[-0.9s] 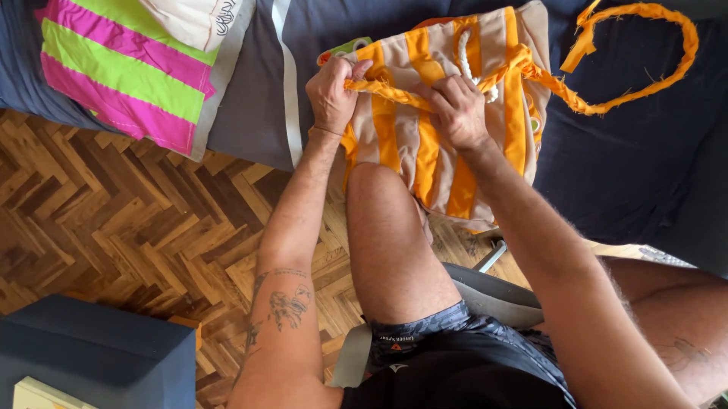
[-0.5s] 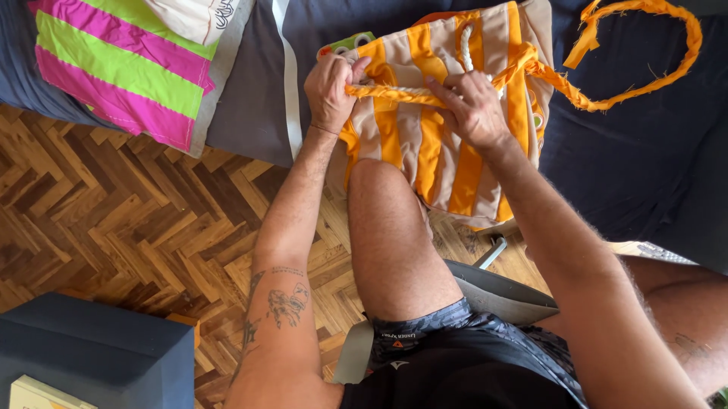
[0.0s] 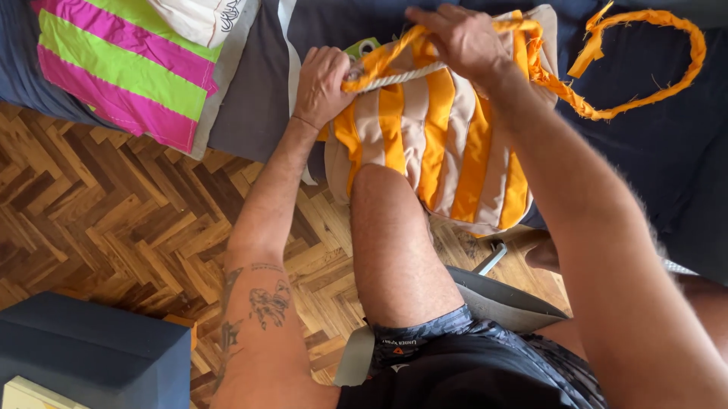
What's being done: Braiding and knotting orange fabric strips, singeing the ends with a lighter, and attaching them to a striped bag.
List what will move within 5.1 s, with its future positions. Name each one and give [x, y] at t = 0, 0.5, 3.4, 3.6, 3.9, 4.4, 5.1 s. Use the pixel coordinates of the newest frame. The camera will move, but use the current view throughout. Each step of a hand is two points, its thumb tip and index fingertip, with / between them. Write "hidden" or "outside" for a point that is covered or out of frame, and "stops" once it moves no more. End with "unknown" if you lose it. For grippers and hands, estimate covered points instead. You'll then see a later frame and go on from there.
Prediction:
braided orange fabric strap: [551, 82] [543, 75] [367, 311] [392, 347] [586, 375] outside outside
left hand: [365, 72]/[342, 75] [359, 98]/[334, 82] unknown
right hand: [422, 44]/[412, 13] [434, 50]/[423, 34] [710, 289]/[687, 277] outside outside outside outside/[709, 378]

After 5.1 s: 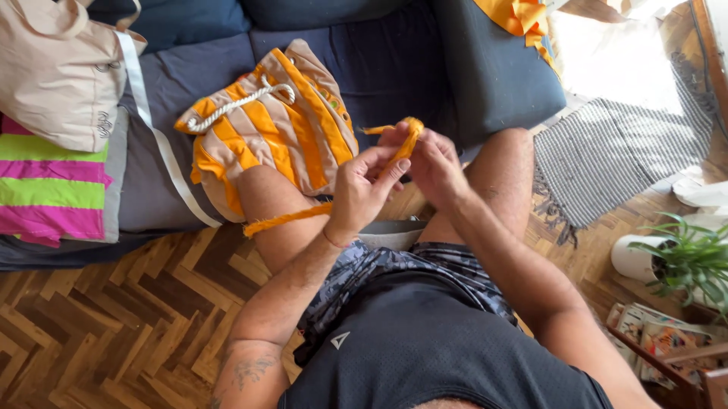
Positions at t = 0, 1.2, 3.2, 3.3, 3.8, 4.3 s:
braided orange fabric strap: [404, 145] [418, 99] [463, 79] [439, 90] [371, 86] [353, 97]
left hand: [410, 166]/[406, 154] [394, 151]/[405, 144] [316, 173]/[318, 176] [264, 171]/[270, 170] [180, 111]/[179, 108] [146, 127]/[144, 127]
right hand: [430, 134]/[393, 134] [461, 14]/[450, 9] unknown

